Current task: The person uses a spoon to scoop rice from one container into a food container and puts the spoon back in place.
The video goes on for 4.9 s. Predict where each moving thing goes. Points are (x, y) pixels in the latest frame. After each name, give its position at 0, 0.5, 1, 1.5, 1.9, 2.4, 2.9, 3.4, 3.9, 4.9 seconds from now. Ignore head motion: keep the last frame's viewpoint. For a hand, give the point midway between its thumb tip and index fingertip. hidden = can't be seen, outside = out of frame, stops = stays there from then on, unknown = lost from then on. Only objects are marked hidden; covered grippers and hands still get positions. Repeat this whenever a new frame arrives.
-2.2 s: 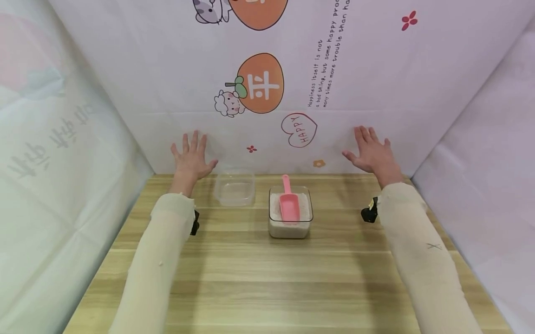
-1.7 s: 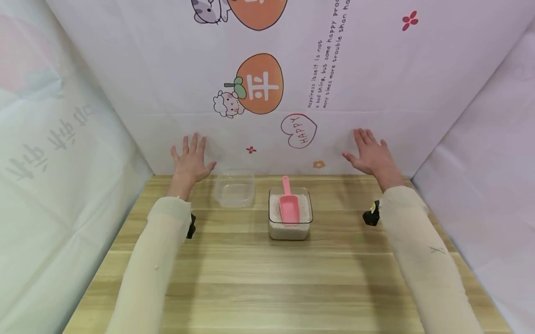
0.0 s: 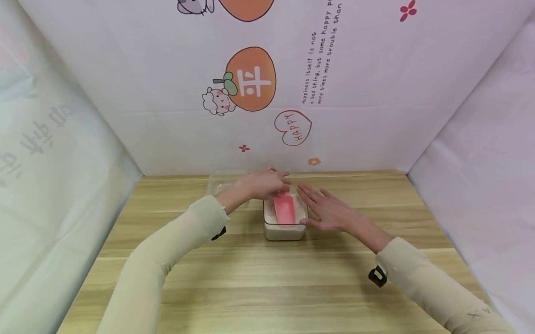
pink plastic scoop: (283, 204) (278, 200) (276, 190) (272, 188) (276, 195) (275, 200) (276, 203) (276, 210) (277, 210) (260, 201)
left hand: (289, 196) (280, 192) (268, 187) (267, 187) (278, 192) (276, 193) (269, 200) (266, 210) (269, 213) (253, 208)

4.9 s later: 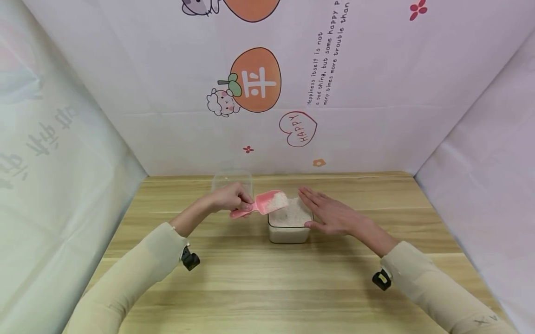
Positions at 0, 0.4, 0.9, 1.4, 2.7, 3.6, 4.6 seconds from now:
pink plastic scoop: (264, 203) (255, 201) (233, 195) (222, 191) (216, 190) stops
left hand: (257, 210) (248, 207) (228, 204) (217, 200) (210, 199) stops

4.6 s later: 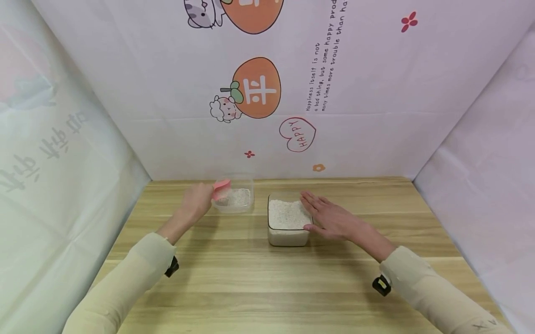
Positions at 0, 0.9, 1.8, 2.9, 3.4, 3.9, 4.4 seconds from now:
pink plastic scoop: (220, 190) (231, 188) (273, 196) (281, 210) (281, 213) (278, 211) (274, 206)
left hand: (211, 198) (226, 199) (261, 200) (281, 205) (270, 212) stops

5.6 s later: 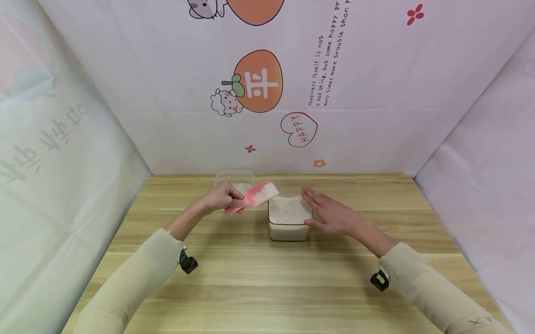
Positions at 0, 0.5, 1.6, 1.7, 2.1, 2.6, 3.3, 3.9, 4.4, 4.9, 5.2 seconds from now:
pink plastic scoop: (256, 196) (237, 190) (219, 187) (218, 187) (218, 187) (218, 186) (221, 185) stops
left hand: (249, 204) (233, 199) (214, 196) (213, 196) (213, 195) (211, 194) (211, 193) (212, 192) stops

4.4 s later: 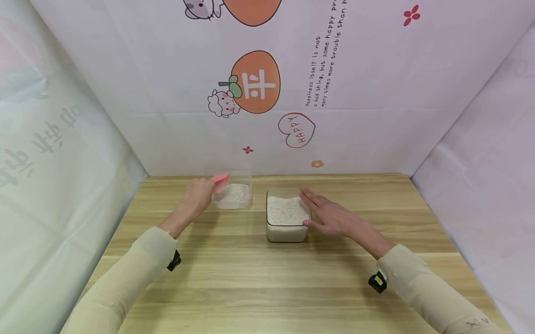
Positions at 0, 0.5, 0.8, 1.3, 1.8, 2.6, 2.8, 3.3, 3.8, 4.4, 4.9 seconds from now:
pink plastic scoop: (219, 183) (220, 181) (221, 184) (236, 189) (252, 191) (278, 198) (282, 203) (287, 208) (286, 207) (283, 206) (276, 207)
left hand: (211, 192) (211, 191) (213, 195) (231, 199) (247, 199) (267, 199) (276, 203) (288, 210) (278, 202) (271, 206) (263, 206)

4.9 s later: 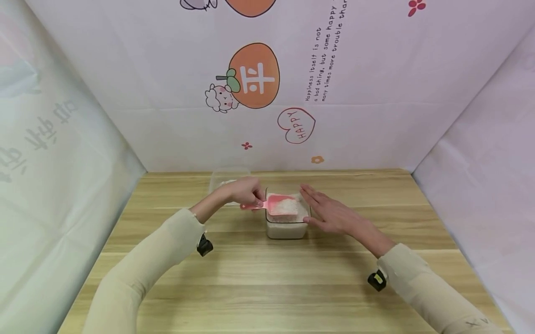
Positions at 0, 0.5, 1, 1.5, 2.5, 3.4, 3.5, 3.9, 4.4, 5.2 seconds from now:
pink plastic scoop: (275, 205) (269, 202) (261, 200) (256, 200) (217, 195) (211, 187) (212, 186) (212, 185) (213, 185) (218, 185)
left hand: (261, 204) (259, 207) (253, 206) (247, 206) (211, 204) (208, 193) (209, 193) stops

